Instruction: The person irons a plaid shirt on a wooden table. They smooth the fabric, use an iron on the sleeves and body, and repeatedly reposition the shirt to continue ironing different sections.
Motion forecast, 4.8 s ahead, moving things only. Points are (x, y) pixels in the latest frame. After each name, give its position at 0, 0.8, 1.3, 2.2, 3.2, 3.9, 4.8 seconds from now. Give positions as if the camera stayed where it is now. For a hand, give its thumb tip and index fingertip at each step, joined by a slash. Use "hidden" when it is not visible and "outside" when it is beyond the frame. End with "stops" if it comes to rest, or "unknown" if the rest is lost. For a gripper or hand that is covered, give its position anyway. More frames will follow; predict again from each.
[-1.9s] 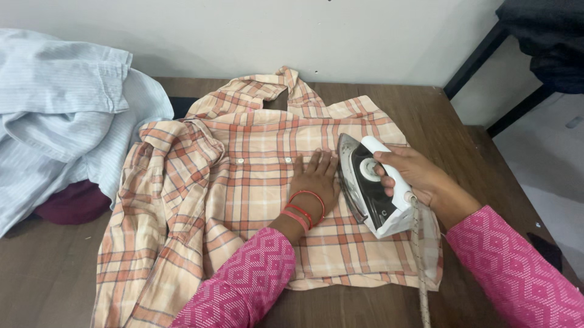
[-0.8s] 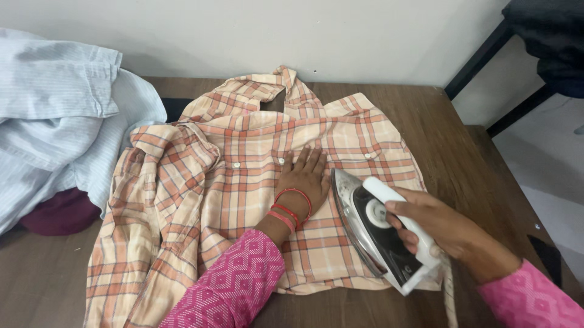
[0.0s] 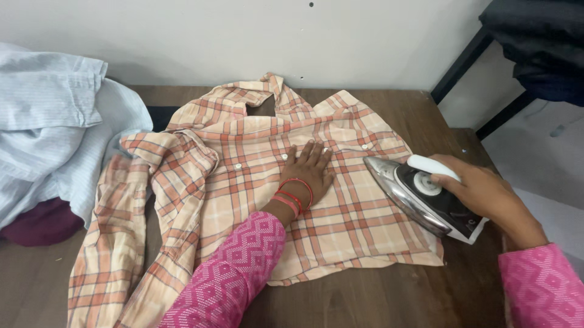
black and white clothes iron: (427, 195) (465, 195) (342, 187) (351, 194) (371, 197) (373, 184) (346, 181)
orange plaid shirt: (269, 191) (287, 198) (291, 203) (290, 207) (298, 193) (291, 187) (283, 190)
left hand: (331, 173)/(329, 150) (405, 247)/(409, 220) (295, 175)/(294, 154) (296, 185)/(293, 160) (301, 161)/(297, 141) (269, 164)/(271, 143) (267, 166)/(270, 147)
right hand: (429, 183)/(426, 165) (475, 179)/(479, 162) (346, 171)/(341, 145) (354, 175)/(350, 150) (369, 183)/(360, 161) (364, 174)/(365, 155) (338, 171)/(337, 151)

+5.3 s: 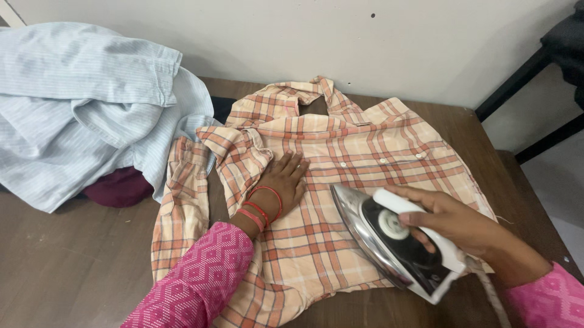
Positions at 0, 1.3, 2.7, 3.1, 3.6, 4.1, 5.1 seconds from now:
black and white clothes iron: (400, 239) (395, 160) (411, 184) (429, 168) (355, 178) (354, 170) (329, 199)
orange plaid shirt: (315, 196) (365, 200) (349, 194) (360, 180) (361, 184) (361, 178) (356, 174)
left hand: (303, 182)/(305, 160) (353, 168)/(346, 141) (307, 233)/(309, 218) (289, 194)/(282, 163) (289, 160)/(297, 149) (294, 182)/(288, 154) (260, 168)/(259, 144)
right hand: (395, 215)/(383, 189) (390, 134)/(392, 113) (408, 160)/(406, 139) (427, 144)/(426, 124) (354, 156)/(352, 134) (352, 148)/(349, 128) (324, 183)/(313, 147)

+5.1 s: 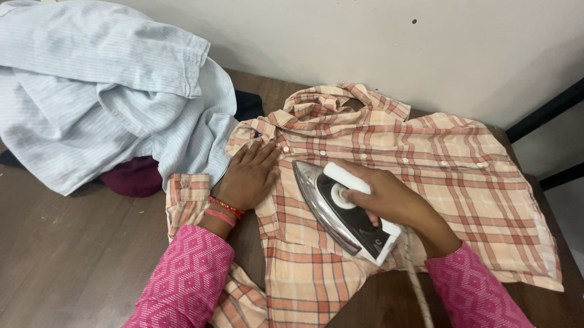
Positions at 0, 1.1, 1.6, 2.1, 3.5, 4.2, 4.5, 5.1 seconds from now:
black and white clothes iron: (345, 210) (366, 201) (378, 274) (435, 232) (435, 202) (335, 208) (316, 206) (349, 183)
orange plaid shirt: (374, 187) (375, 185) (368, 205) (367, 209) (387, 257) (377, 257) (367, 253) (367, 253)
left hand: (277, 171)/(277, 147) (278, 176)/(279, 152) (265, 209)/(267, 176) (337, 211)/(343, 188) (350, 262)/(342, 219) (282, 159)/(290, 144) (271, 158)/(279, 151) (269, 159)/(273, 141)
right hand: (342, 193)/(333, 155) (363, 190)/(353, 167) (378, 262)/(359, 236) (433, 216)/(429, 191) (432, 186)/(429, 153) (333, 199)/(331, 176) (304, 201)/(311, 176) (334, 167)/(348, 148)

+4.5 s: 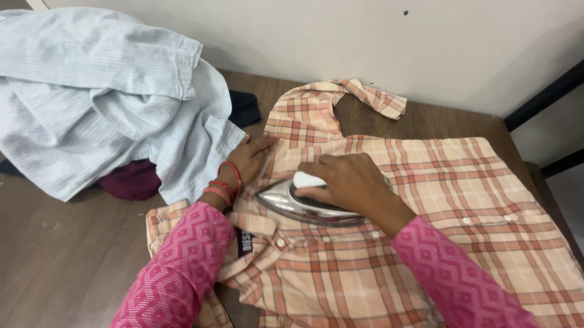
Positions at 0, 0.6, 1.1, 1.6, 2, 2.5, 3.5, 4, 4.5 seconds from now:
black and white clothes iron: (312, 200) (346, 177) (315, 171) (376, 177) (385, 172) (441, 168) (510, 183) (514, 196) (520, 136)
orange plaid shirt: (365, 246) (365, 246) (365, 246) (365, 246) (356, 239) (355, 232) (361, 234) (370, 257) (363, 257)
left hand: (267, 154)/(276, 147) (265, 155)/(269, 137) (264, 149)/(264, 132) (261, 151)/(262, 134) (323, 153)/(326, 131) (342, 168)/(337, 145) (321, 176)/(315, 151) (379, 233)/(381, 201) (330, 204)/(325, 171)
right hand: (300, 196)/(306, 171) (329, 161)/(342, 142) (300, 154)/(314, 135) (363, 154)/(375, 139) (374, 144)/(386, 130) (434, 140)/(452, 128) (501, 154)/(516, 144) (506, 164)/(522, 152) (540, 120)/(552, 120)

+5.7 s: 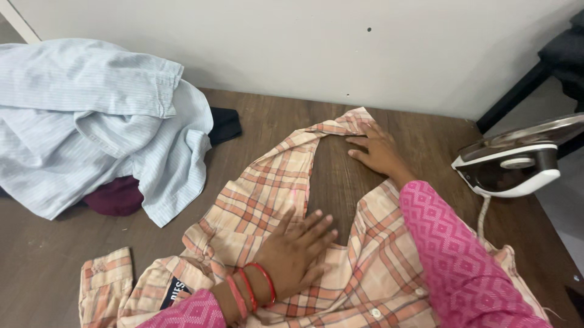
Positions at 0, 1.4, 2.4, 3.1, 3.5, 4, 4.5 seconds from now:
black and white clothes iron: (516, 159) (516, 159) (516, 159) (326, 161) (271, 189) (327, 185) (370, 156)
orange plaid shirt: (328, 269) (334, 254) (334, 261) (314, 264) stops
left hand: (326, 267)/(329, 229) (307, 253)/(322, 224) (312, 214)/(317, 186) (228, 179)/(223, 158) (244, 190)/(226, 156) (264, 215)/(258, 181) (267, 200)/(260, 172)
right hand: (352, 152)/(352, 138) (411, 125)/(411, 117) (506, 150)/(551, 132) (349, 152)/(355, 139) (293, 175)/(283, 161) (352, 166)/(340, 156) (382, 139)/(378, 126)

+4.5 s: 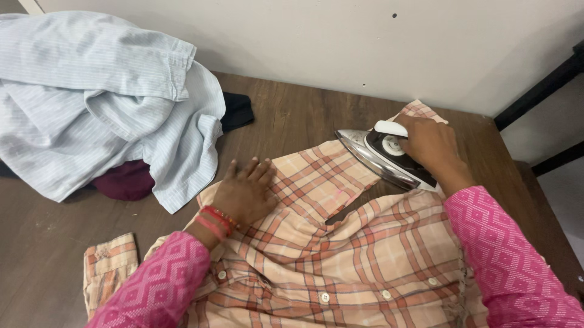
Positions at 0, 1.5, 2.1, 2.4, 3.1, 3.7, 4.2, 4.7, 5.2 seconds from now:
black and white clothes iron: (389, 157) (415, 144) (436, 150) (449, 148) (565, 175) (557, 190) (551, 189) stops
orange plaid shirt: (333, 260) (336, 248) (336, 251) (338, 253) (338, 253) (338, 253) (335, 267) (319, 267) (306, 257)
left hand: (280, 196)/(273, 167) (318, 192)/(316, 164) (374, 202)/(371, 173) (375, 201)/(371, 173) (359, 182)/(351, 154) (354, 182)/(348, 155) (300, 273)/(319, 214) (227, 219)/(234, 189) outside/(293, 324)
right hand: (400, 139)/(397, 126) (437, 108)/(446, 104) (438, 124)/(434, 114) (456, 125)/(467, 120) (552, 209)/(579, 198) (536, 217)/(578, 211) (405, 205)/(406, 168) outside/(429, 247) (423, 247)/(409, 216)

